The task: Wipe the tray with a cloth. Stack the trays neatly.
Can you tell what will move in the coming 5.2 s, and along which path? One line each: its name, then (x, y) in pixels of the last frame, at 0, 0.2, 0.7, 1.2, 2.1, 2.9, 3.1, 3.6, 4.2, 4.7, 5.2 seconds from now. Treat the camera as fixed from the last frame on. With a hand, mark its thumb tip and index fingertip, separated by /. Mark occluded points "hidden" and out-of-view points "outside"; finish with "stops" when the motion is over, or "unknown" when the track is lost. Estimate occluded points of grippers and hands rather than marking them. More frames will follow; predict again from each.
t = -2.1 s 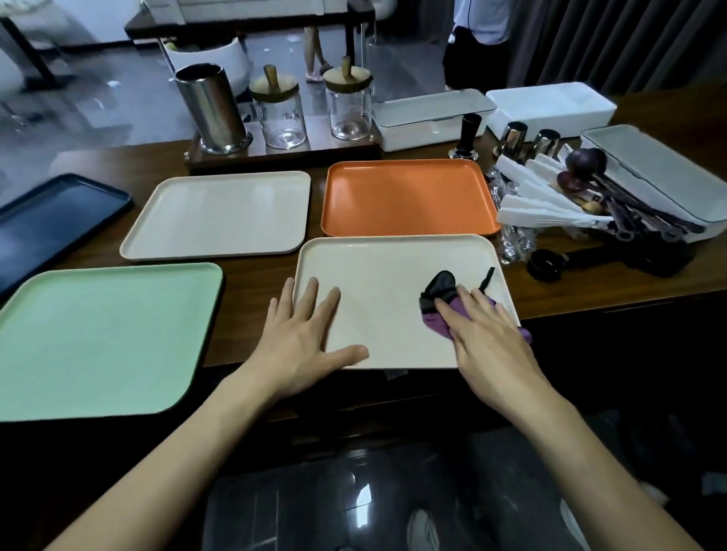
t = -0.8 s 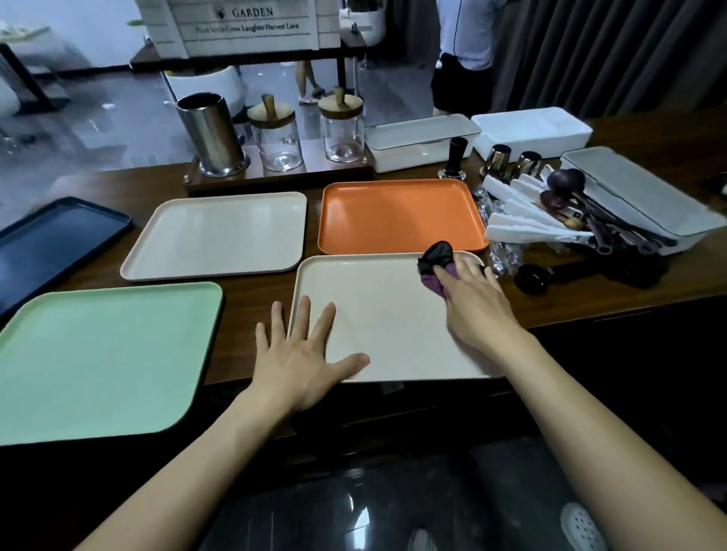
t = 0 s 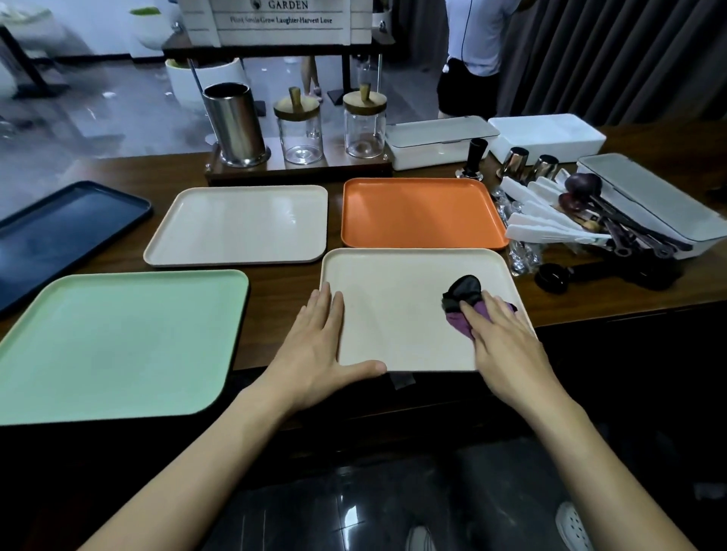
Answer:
purple and black cloth: (466, 306) (439, 316) (376, 311) (361, 256) (456, 312) (352, 325) (353, 297) (424, 288) (337, 297) (272, 312) (288, 323)
cream tray: (423, 309) (428, 309) (427, 310) (426, 310) (418, 306) (424, 307) (423, 310) (411, 312) (436, 299) stops
left hand: (386, 362)/(336, 287) (388, 364)/(333, 281) (386, 363)/(322, 290) (385, 362)/(323, 294) (383, 363)/(332, 286) (374, 366)/(329, 281) (374, 367)/(329, 283) (375, 367)/(329, 292) (355, 361)/(297, 286) (176, 315)/(150, 261) (164, 293)/(143, 244)
right hand: (479, 331)/(465, 297) (446, 337)/(433, 302) (382, 324)/(366, 299) (373, 268)/(363, 250) (467, 333)/(454, 303) (355, 336)/(333, 315) (365, 304)/(344, 282) (444, 300)/(426, 276) (361, 303)/(337, 281) (245, 293)/(261, 296) (180, 278)/(186, 249)

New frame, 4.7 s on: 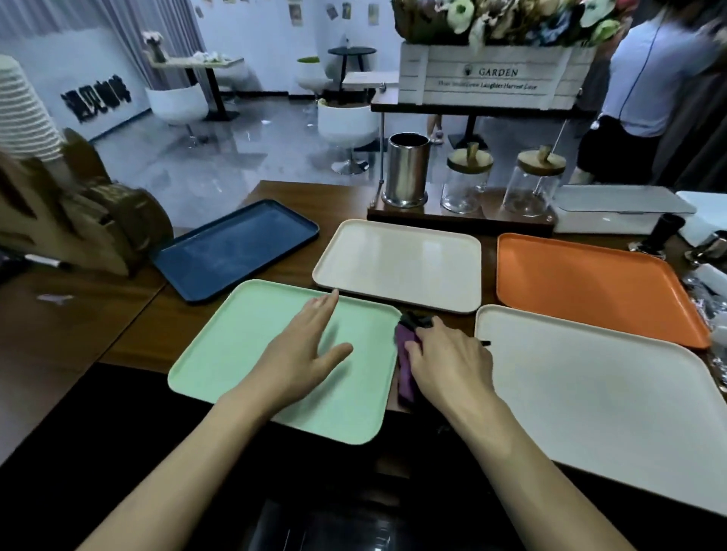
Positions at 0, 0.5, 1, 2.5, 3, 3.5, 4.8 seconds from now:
purple and black cloth: (407, 352) (419, 368) (432, 385) stops
dark blue tray: (235, 248) (235, 248) (235, 248) (229, 239) (267, 200) (283, 183) (279, 185)
left hand: (348, 342)/(335, 286) (341, 318)/(330, 269) (287, 273)/(259, 236) (232, 273)/(176, 254) (242, 236)/(211, 207) (253, 211)/(249, 184) (266, 216)/(249, 188)
right hand: (412, 337)/(420, 341) (362, 310)/(366, 282) (300, 249)/(298, 219) (278, 228)/(290, 208) (308, 230)/(328, 194) (307, 218)/(340, 195) (309, 225)/(339, 200)

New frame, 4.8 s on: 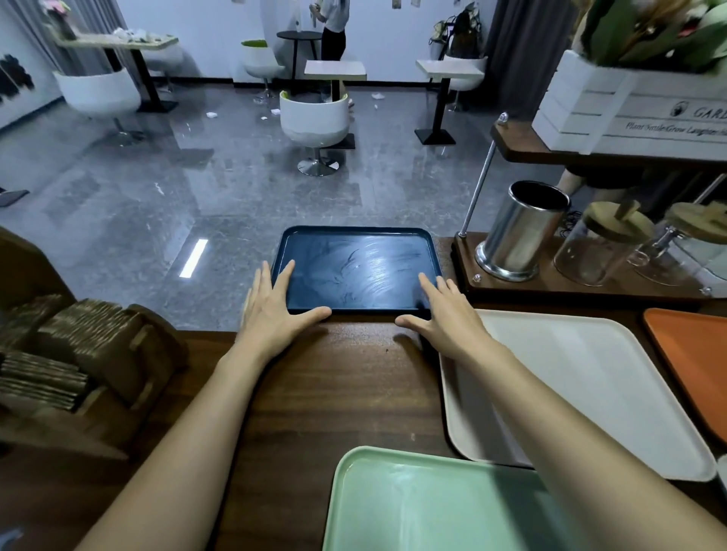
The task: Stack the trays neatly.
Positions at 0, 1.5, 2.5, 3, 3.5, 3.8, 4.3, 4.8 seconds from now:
dark blue tray: (358, 269) (436, 301) hidden hidden hidden hidden hidden hidden
cream tray: (568, 389) (577, 399) (366, 266) (362, 261) stops
left hand: (328, 307)/(288, 259) (517, 472)/(450, 366) (308, 315)/(278, 263) (309, 301)/(283, 259) (305, 274)/(281, 249) (323, 273)/(310, 256) (340, 307)/(334, 291) outside/(406, 507)
right hand: (394, 317)/(423, 271) (686, 487)/(690, 401) (414, 305)/(439, 274) (404, 296)/(425, 277) (388, 278)/(417, 269) (377, 274)/(404, 256) (407, 323)/(410, 289) outside/(560, 508)

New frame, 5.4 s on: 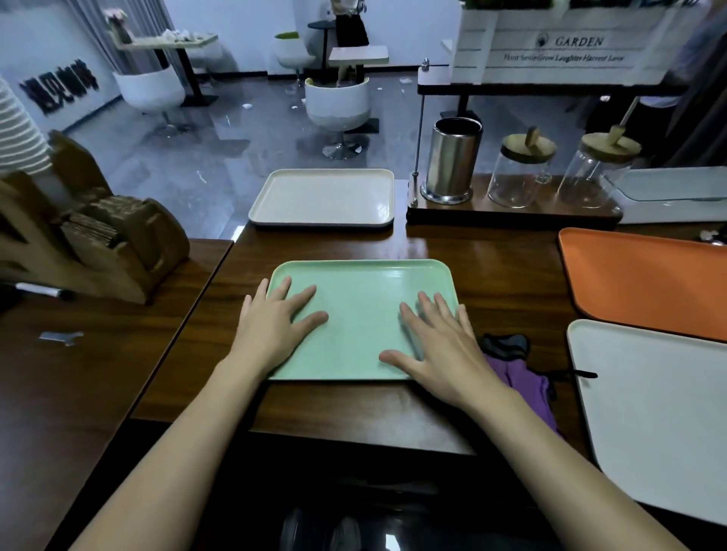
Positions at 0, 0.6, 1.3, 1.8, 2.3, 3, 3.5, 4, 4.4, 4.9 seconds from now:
mint green tray: (361, 319) (360, 313) (319, 252) (315, 190) (327, 196) (332, 201) stops
orange tray: (650, 282) (650, 282) (650, 282) (650, 282) (650, 282) (650, 282) (650, 282) (650, 282) (650, 282) (598, 289)
left hand: (326, 310)/(312, 285) (317, 343)/(283, 289) (268, 291)/(245, 243) (273, 220)/(256, 188) (290, 215)/(274, 187) (295, 202)/(280, 187) (300, 215)/(287, 198) (470, 250)/(469, 217) (655, 307)/(635, 259) (639, 313)/(623, 271)
right hand: (382, 350)/(402, 300) (395, 354)/(439, 283) (351, 292)/(392, 220) (331, 216)/(371, 166) (339, 216)/(378, 180) (338, 206)/(371, 196) (349, 211)/(366, 205) (518, 261)/(538, 233) outside outside

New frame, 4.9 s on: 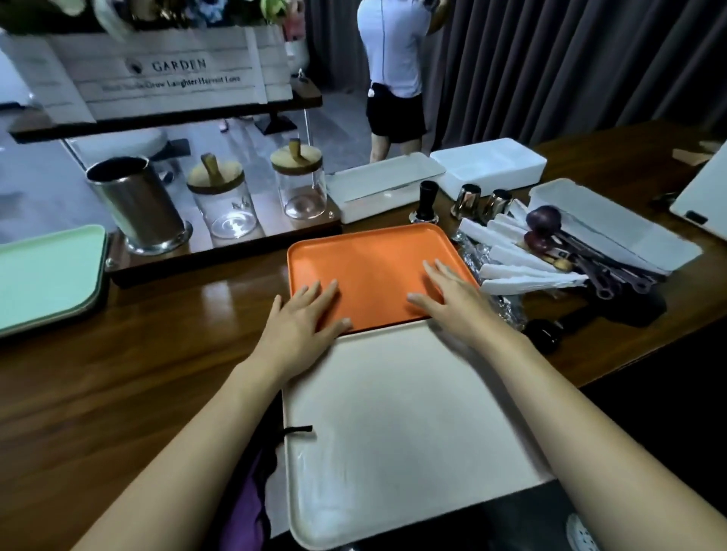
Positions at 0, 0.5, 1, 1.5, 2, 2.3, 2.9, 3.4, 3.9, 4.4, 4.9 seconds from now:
orange tray: (377, 276) (353, 282) (348, 283) (276, 302) (78, 359) outside outside outside (12, 288) (12, 290) outside
left hand: (347, 319)/(334, 278) (335, 337)/(280, 293) (333, 339)/(279, 289) (242, 383)/(177, 314) outside outside outside outside outside outside (2, 328)/outside
right hand: (408, 293)/(425, 257) (402, 310)/(420, 257) (408, 325)/(411, 258) (334, 363)/(352, 269) (66, 456)/(125, 323) outside/(15, 308) outside/(19, 241) outside/(37, 243) outside/(30, 243) outside/(38, 257) outside/(18, 261)

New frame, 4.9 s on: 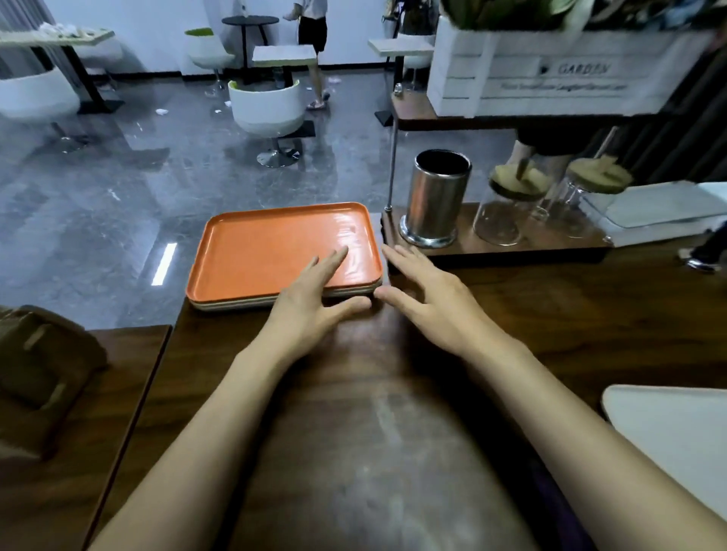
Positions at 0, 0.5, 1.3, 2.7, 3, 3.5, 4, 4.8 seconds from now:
purple and black cloth: (596, 549) (596, 549) (596, 549) (596, 549) (532, 506) (446, 448) (418, 425) (418, 425)
cream tray: (679, 443) (679, 443) outside (684, 360) (678, 340) (449, 362) (371, 327) (279, 250)
left hand: (369, 300)/(347, 244) (709, 495)/(644, 384) (683, 482)/(625, 389) (690, 451)/(564, 349) (694, 438)/(555, 325) (423, 470)/(335, 361) (342, 437)/(249, 332) (230, 307)/(208, 250)
right hand: (377, 287)/(383, 240) outside/(708, 399) outside/(717, 415) outside outside (537, 431)/(537, 308) (453, 389)/(460, 268) (318, 292)/(358, 221)

